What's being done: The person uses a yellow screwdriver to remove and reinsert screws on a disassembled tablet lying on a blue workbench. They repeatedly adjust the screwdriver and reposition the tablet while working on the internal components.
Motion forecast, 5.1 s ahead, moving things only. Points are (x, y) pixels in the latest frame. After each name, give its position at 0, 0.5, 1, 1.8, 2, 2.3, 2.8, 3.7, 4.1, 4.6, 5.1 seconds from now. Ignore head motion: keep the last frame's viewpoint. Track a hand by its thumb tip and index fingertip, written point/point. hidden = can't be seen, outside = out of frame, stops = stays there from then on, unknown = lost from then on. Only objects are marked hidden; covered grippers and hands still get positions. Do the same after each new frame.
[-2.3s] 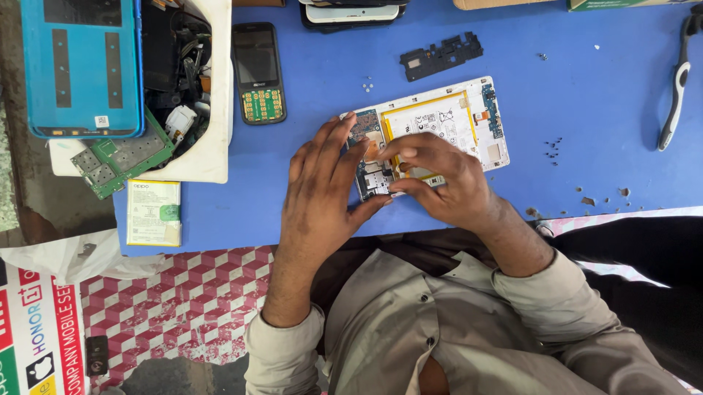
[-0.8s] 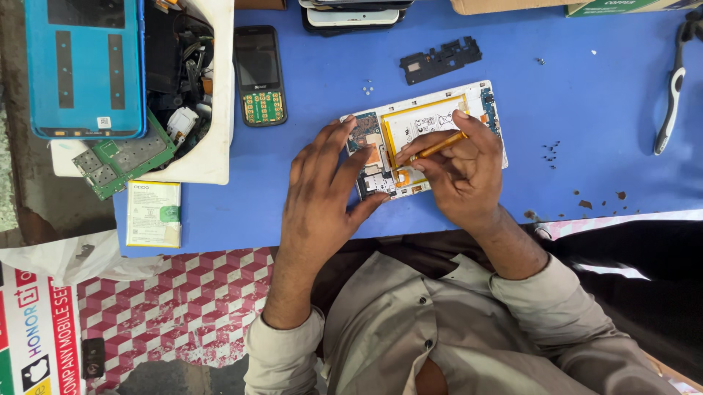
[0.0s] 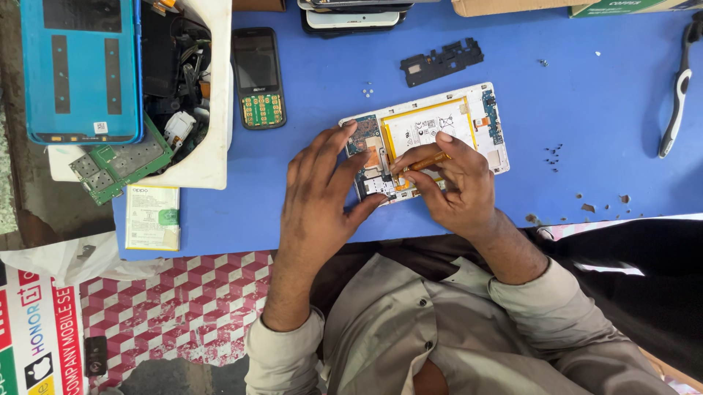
yellow screwdriver: (424, 162) (411, 173) (423, 166) (446, 150) (452, 150) (435, 153) (442, 135) (443, 137) (471, 129) (436, 138) (427, 145)
left hand: (381, 202)/(364, 154) (381, 202)/(365, 155) (382, 202)/(364, 155) (398, 183)/(386, 171) (395, 177)/(384, 169) (457, 220)/(461, 210) (566, 167)/(569, 167) (462, 177)/(458, 152) (399, 214)/(352, 127) (390, 211)/(340, 117) (389, 209)/(341, 118)
right hand: (411, 176)/(440, 134) (399, 182)/(429, 152) (408, 173)/(441, 136) (420, 163)/(478, 117) (421, 161)/(486, 113) (409, 170)/(455, 122) (418, 159)/(456, 100) (429, 156)/(468, 102) (437, 148)/(504, 94) (417, 151)/(465, 102) (407, 159)/(449, 110)

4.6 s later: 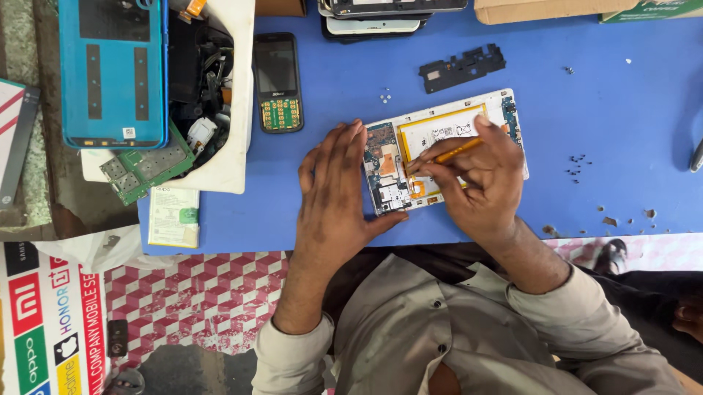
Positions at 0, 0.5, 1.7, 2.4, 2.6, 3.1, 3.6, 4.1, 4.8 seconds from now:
yellow screwdriver: (451, 154) (442, 160) (398, 177) hidden hidden hidden (378, 182) hidden hidden
left hand: (403, 220)/(358, 130) (402, 219)/(359, 131) (393, 219)/(352, 130) (394, 215)/(333, 127) (395, 215)/(333, 128) (394, 219)/(336, 130) (392, 219)/(336, 128) (390, 218)/(339, 130) (388, 216)/(344, 132)
right hand: (432, 165)/(481, 121) (422, 171)/(465, 129) (385, 186)/(413, 151) (381, 192)/(376, 189) (374, 198)/(377, 185) (374, 199)/(373, 183) (364, 191)/(371, 165) (364, 195)/(367, 172) (367, 202)/(368, 178)

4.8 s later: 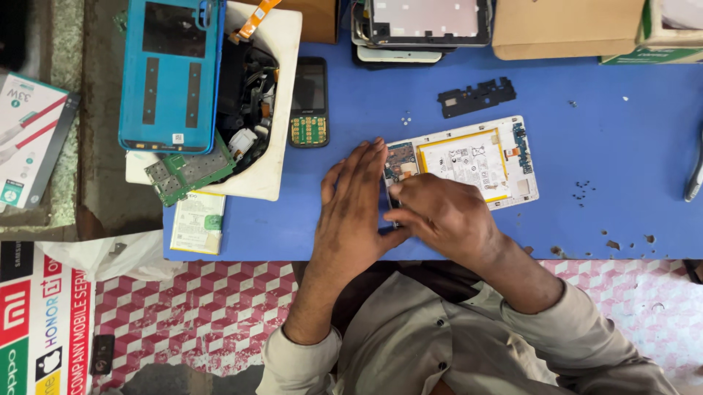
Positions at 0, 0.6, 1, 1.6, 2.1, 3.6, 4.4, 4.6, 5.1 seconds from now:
yellow screwdriver: hidden hidden hidden hidden hidden (426, 195) (423, 195) (433, 191) (444, 181)
left hand: (413, 229)/(381, 146) (413, 233)/(381, 146) (413, 235)/(379, 149) (415, 231)/(382, 148) (418, 231)/(387, 148) (389, 192)/(392, 177) (394, 197)/(395, 185) stops
right hand: (395, 214)/(402, 190) (406, 208)/(403, 188) (408, 207)/(399, 195) (399, 208)/(402, 186) (406, 203)/(410, 185) (409, 207)/(433, 176) (411, 207)/(436, 181) (416, 198)/(445, 167) (424, 188)/(463, 148)

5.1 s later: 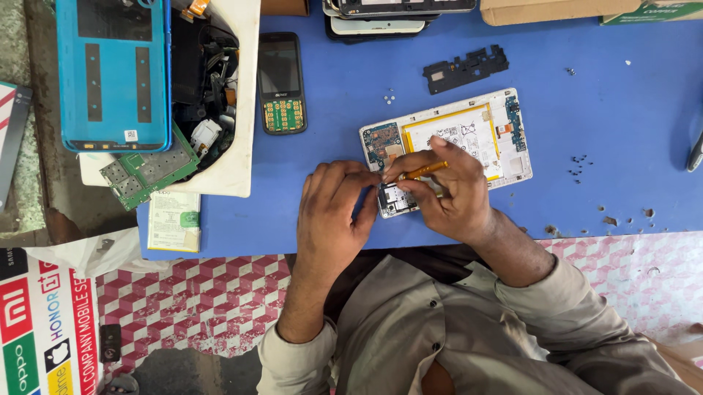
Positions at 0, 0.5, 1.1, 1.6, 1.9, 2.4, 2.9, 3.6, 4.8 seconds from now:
yellow screwdriver: (422, 171) (436, 167) (474, 148) outside outside (700, 52) outside hidden hidden
left hand: (375, 189)/(373, 177) (386, 194)/(376, 178) (392, 194)/(385, 189) (461, 215)/(459, 208) (596, 194)/(606, 186) (599, 178)/(613, 168) (511, 207)/(519, 192) outside outside
right hand: (404, 178)/(438, 137) (410, 176)/(458, 131) (445, 167)/(521, 98) outside (684, 58)/outside (678, 54)/outside (682, 44)/outside (641, 48)/(614, 67) (657, 40)/(625, 70)

